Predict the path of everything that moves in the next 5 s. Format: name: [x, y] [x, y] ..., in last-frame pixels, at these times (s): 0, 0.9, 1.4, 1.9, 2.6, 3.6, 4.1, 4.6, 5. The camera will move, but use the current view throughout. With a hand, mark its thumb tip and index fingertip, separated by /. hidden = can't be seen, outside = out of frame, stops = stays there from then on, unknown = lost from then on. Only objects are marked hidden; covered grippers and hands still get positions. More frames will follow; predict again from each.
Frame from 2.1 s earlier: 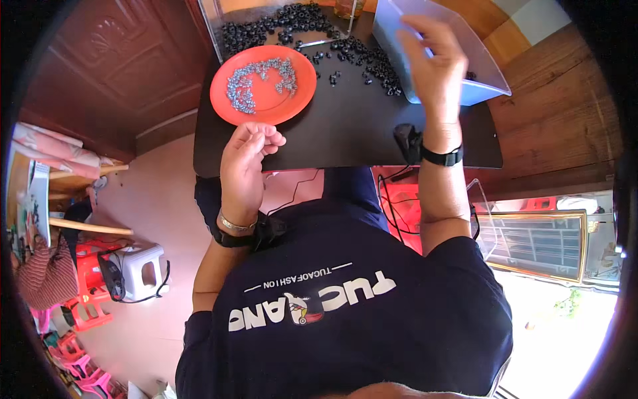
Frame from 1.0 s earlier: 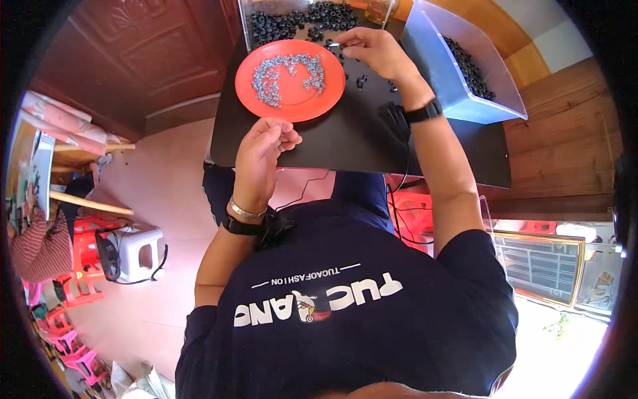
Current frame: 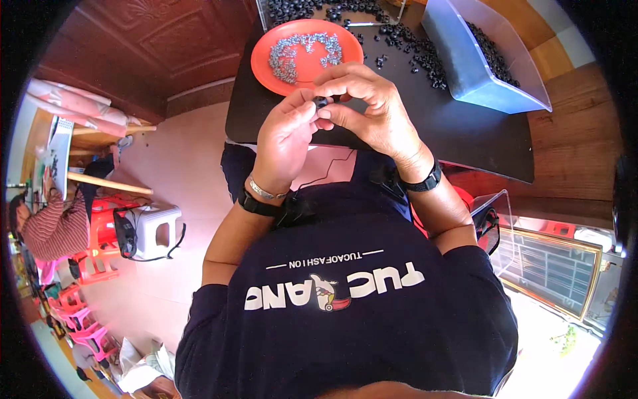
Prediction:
small black plastic housing: [320, 102] [314, 112] [286, 107] [283, 102] [292, 69] [304, 38] [310, 36] [315, 43] [322, 68]
left hand: [304, 100]/[322, 96] [300, 110]/[319, 106] [273, 110]/[292, 109] [272, 106]/[283, 104] [281, 71]/[294, 68] [291, 34]/[303, 39] [298, 34]/[310, 38] [309, 46]/[312, 49] [320, 71]/[318, 68]
right hand: [325, 115]/[317, 94] [321, 123]/[311, 107] [329, 69]/[321, 61] [323, 59]/[322, 54] [320, 42]/[319, 47] [320, 40]/[317, 37] [319, 42]/[319, 40] [322, 47]/[321, 42] [318, 59]/[313, 64]

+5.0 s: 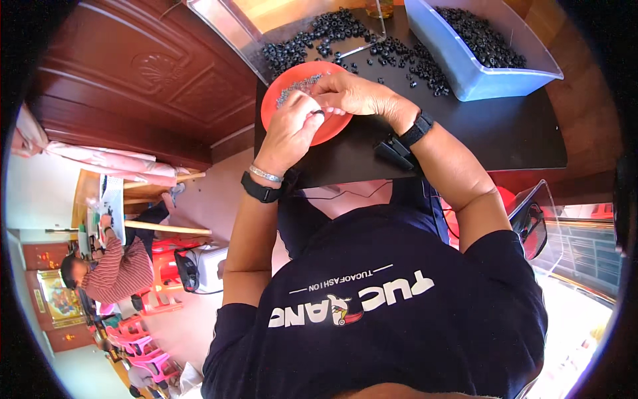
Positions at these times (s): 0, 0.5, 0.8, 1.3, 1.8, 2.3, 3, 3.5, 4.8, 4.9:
small black plastic housing: [320, 113] [313, 105] [300, 92] [296, 89] [297, 89] [294, 88] [290, 88] [290, 91] [297, 124] [298, 127]
small metal spring: hidden hidden [308, 95] [305, 91] [306, 93] [305, 92] [307, 92] [301, 91] [296, 115] [295, 121]
left hand: [319, 116]/[317, 113] [310, 108]/[314, 109] [291, 90]/[304, 94] [286, 87]/[300, 90] [290, 88]/[301, 90] [284, 87]/[295, 92] [281, 89]/[294, 90] [280, 90]/[292, 92] [296, 130]/[299, 123] [299, 131]/[297, 125]
right hand: [317, 102]/[316, 107] [315, 101]/[313, 101] [313, 95]/[308, 87] [313, 89]/[309, 85] [315, 92]/[310, 86] [314, 91]/[307, 85] [312, 93]/[307, 93] [309, 93]/[307, 86] [302, 111]/[292, 104] [301, 116]/[290, 110]

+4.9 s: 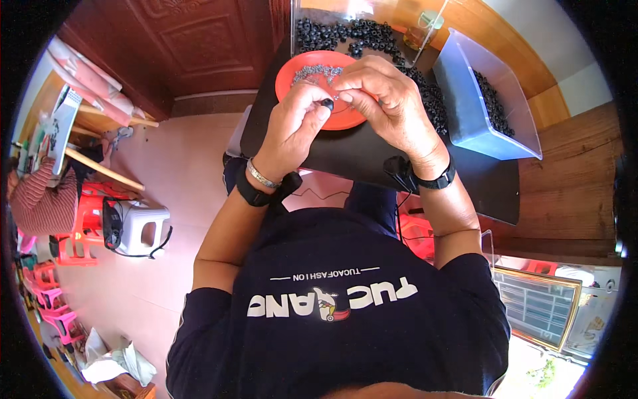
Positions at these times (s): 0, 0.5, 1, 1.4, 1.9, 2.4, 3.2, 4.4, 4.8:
small black plastic housing: [328, 104] [332, 113] [323, 109] [328, 118] [320, 118] [322, 121] [293, 122] [311, 125] [315, 126]
small metal spring: [337, 97] [341, 104] [347, 103] [332, 115] hidden hidden hidden hidden hidden
left hand: [328, 108]/[327, 102] [330, 121]/[329, 110] [319, 113]/[330, 113] [309, 116]/[330, 111] [307, 114]/[326, 108] [308, 114]/[329, 109] [280, 121]/[298, 125] [297, 125]/[314, 131] [301, 124]/[318, 132]
right hand: [344, 95]/[340, 85] [349, 102]/[345, 93] [355, 103]/[356, 96] [345, 113]/[343, 104] [331, 131]/[324, 110] [330, 134]/[325, 113] [405, 102]/[403, 96] [367, 103]/[356, 94] [361, 107]/[352, 97]

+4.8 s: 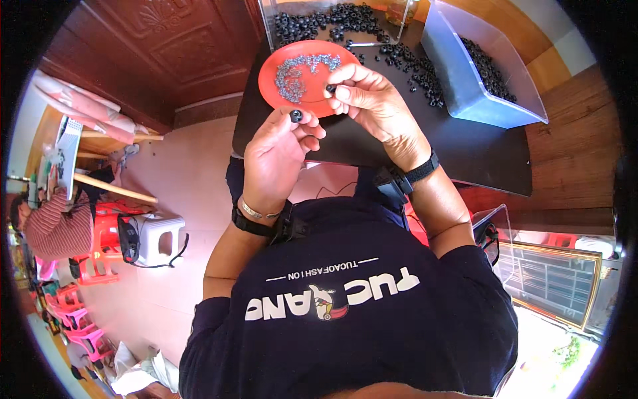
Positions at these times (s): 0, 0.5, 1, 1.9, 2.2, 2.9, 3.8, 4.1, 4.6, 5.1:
small black plastic housing: [296, 116] [307, 113] [309, 114] [304, 104] [306, 107] [310, 110] [312, 119] [314, 119] [307, 125] [312, 110]
small black plastic insert: [330, 89] [322, 96] [311, 107] [304, 99] [308, 102] [311, 107] [313, 115] [316, 116] [315, 112] [314, 107]
left hand: [282, 116]/[300, 121] [291, 112]/[312, 114] [290, 113]/[314, 111] [286, 104]/[306, 97] [287, 105]/[307, 96] [290, 106]/[314, 98] [296, 117]/[314, 113] [296, 116]/[317, 113] [292, 119]/[315, 119] [302, 116]/[313, 107]
right hand: [341, 90]/[330, 81] [330, 91]/[321, 93] [317, 104]/[307, 105] [307, 121]/[301, 95] [309, 122]/[307, 97] [314, 119]/[314, 101] [312, 134]/[313, 103] [314, 132]/[318, 112] [310, 131]/[313, 116] [310, 130]/[310, 96]

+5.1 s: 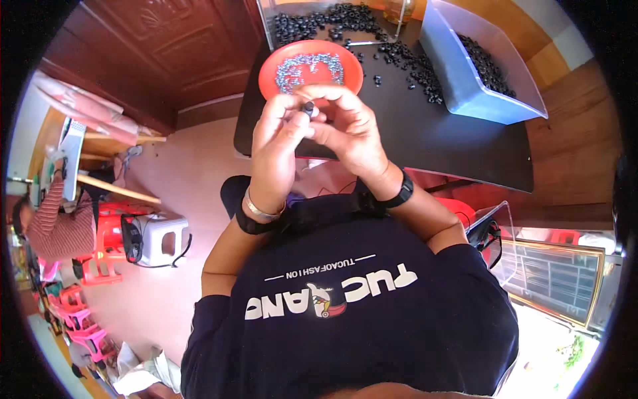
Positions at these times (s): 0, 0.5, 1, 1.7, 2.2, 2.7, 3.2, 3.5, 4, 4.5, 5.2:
small black plastic housing: [308, 108] [334, 114] [343, 113] hidden hidden hidden hidden hidden hidden hidden hidden
small black plastic insert: [310, 105] [340, 113] [349, 114] hidden hidden hidden hidden hidden hidden hidden hidden
small black plastic housing: hidden hidden hidden hidden hidden hidden [336, 46] [328, 87] [332, 93] [331, 96] [328, 98]
left hand: [298, 113]/[309, 105] [333, 121]/[334, 102] [340, 124]/[343, 104] [318, 118]/[321, 99] [297, 128]/[299, 116] [282, 121]/[289, 119] [285, 110]/[297, 108] [313, 87]/[336, 83] [314, 88]/[338, 87] [320, 93]/[336, 92] [313, 93]/[332, 90]
right hand: [308, 127]/[306, 94] [355, 102]/[337, 93] [360, 109]/[342, 93] [493, 41]/[494, 31] [378, 64]/[378, 58] [352, 37]/[352, 37] [341, 54]/[336, 44] [333, 97]/[325, 80] [333, 106]/[332, 84] [338, 105]/[338, 87] [337, 106]/[336, 92]

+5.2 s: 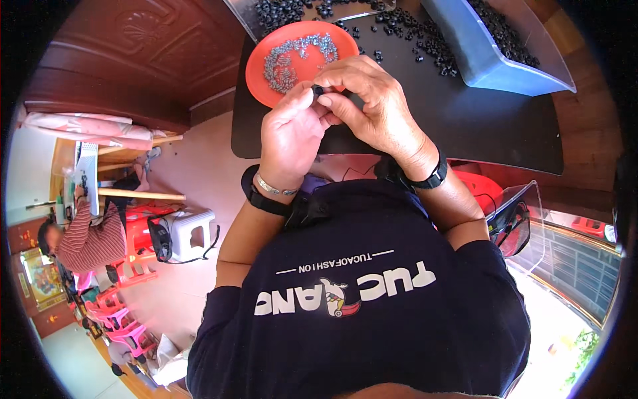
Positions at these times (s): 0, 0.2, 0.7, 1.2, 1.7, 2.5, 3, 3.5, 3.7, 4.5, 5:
small black plastic housing: [318, 91] [315, 98] [272, 107] [288, 127] [290, 122] [284, 107] [301, 85] [309, 88] [316, 96] [284, 110] [310, 99]
left hand: [301, 87]/[322, 80] [298, 94]/[321, 87] [261, 112]/[277, 110] [280, 123]/[298, 118] [281, 125]/[297, 122] [274, 110]/[289, 105] [283, 90]/[306, 84] [288, 87]/[307, 82] [295, 93]/[318, 86] [271, 111]/[290, 112] [295, 99]/[314, 102]
right hand: [329, 98]/[325, 84] [326, 103]/[321, 90] [320, 67]/[316, 55] [301, 123]/[287, 117] [313, 62]/[306, 55] [318, 45]/[311, 44] [302, 77]/[292, 74] [316, 100]/[305, 82] [320, 105]/[309, 92] [414, 47]/[416, 44] [408, 37]/[405, 32]

